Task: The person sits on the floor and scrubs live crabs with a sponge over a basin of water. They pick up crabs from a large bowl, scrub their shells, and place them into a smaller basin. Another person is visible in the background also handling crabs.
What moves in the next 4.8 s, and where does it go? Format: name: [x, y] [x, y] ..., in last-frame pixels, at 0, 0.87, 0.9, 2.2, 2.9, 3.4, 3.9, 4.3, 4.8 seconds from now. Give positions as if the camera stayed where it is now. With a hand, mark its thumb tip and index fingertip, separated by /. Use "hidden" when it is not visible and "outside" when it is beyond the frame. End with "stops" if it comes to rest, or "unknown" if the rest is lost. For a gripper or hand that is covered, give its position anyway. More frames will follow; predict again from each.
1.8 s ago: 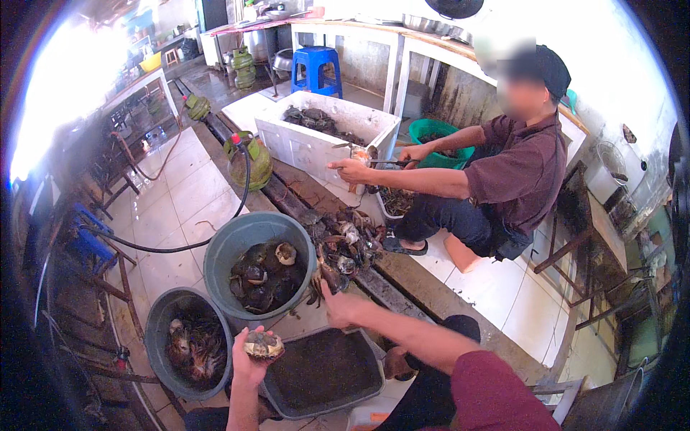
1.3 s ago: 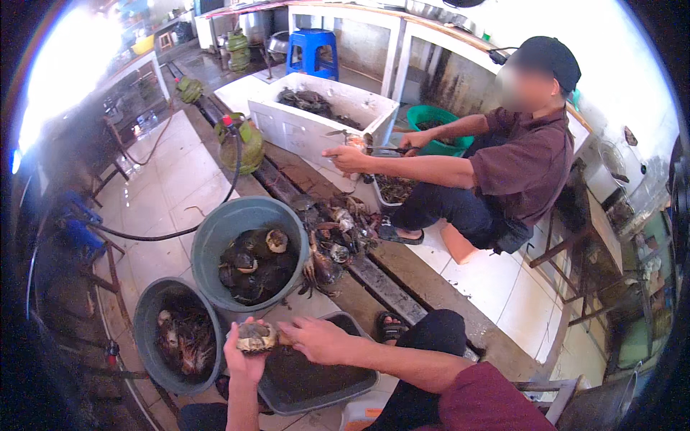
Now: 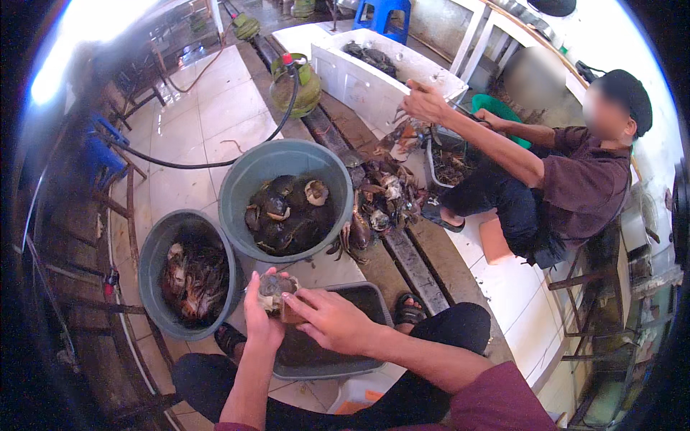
small wooden scrub brush: [291, 310] [294, 311] [294, 311] [302, 310] [364, 251] hidden hidden hidden hidden

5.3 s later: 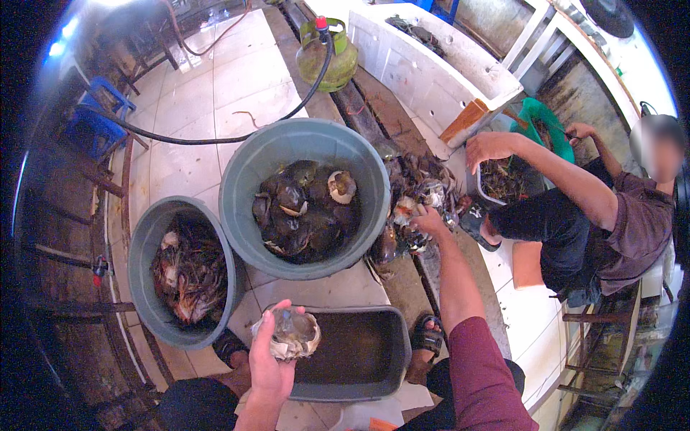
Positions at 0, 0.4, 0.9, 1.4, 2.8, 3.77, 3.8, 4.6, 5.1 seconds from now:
crab body with grey and cream shell: [292, 334] [297, 331] [291, 332] [266, 343] [273, 334] [305, 332] [305, 331] [294, 336] [293, 338]
small wooden scrub brush: hidden hidden hidden hidden [347, 355] [321, 358] [323, 353] [325, 350] [328, 356]
left hand: [267, 312]/[289, 302] [262, 310]/[290, 303] [257, 307]/[284, 299] [223, 320]/[253, 311] [234, 311]/[264, 306] [273, 309]/[305, 299] [272, 309]/[303, 298] [261, 316]/[284, 301] [262, 320]/[282, 301]
right hand: [414, 221]/[422, 207] [406, 207]/[404, 207] [408, 235]/[403, 222] [349, 362]/[343, 353] [346, 369]/[342, 342] [342, 366]/[318, 347] [345, 362]/[322, 343] [352, 362]/[317, 352] [352, 374]/[310, 370]

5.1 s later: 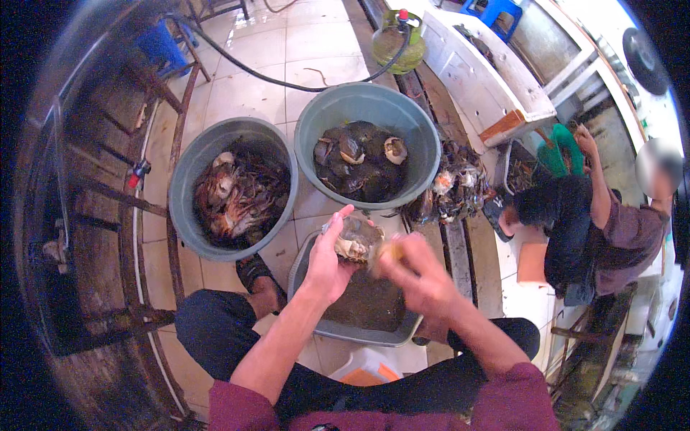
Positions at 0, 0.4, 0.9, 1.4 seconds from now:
small wooden scrub brush: [389, 254] [388, 255] [397, 246] [394, 268]
left hand: [337, 214]/[354, 206] [333, 218]/[350, 211] [329, 218]/[352, 213] [340, 220]/[368, 220]

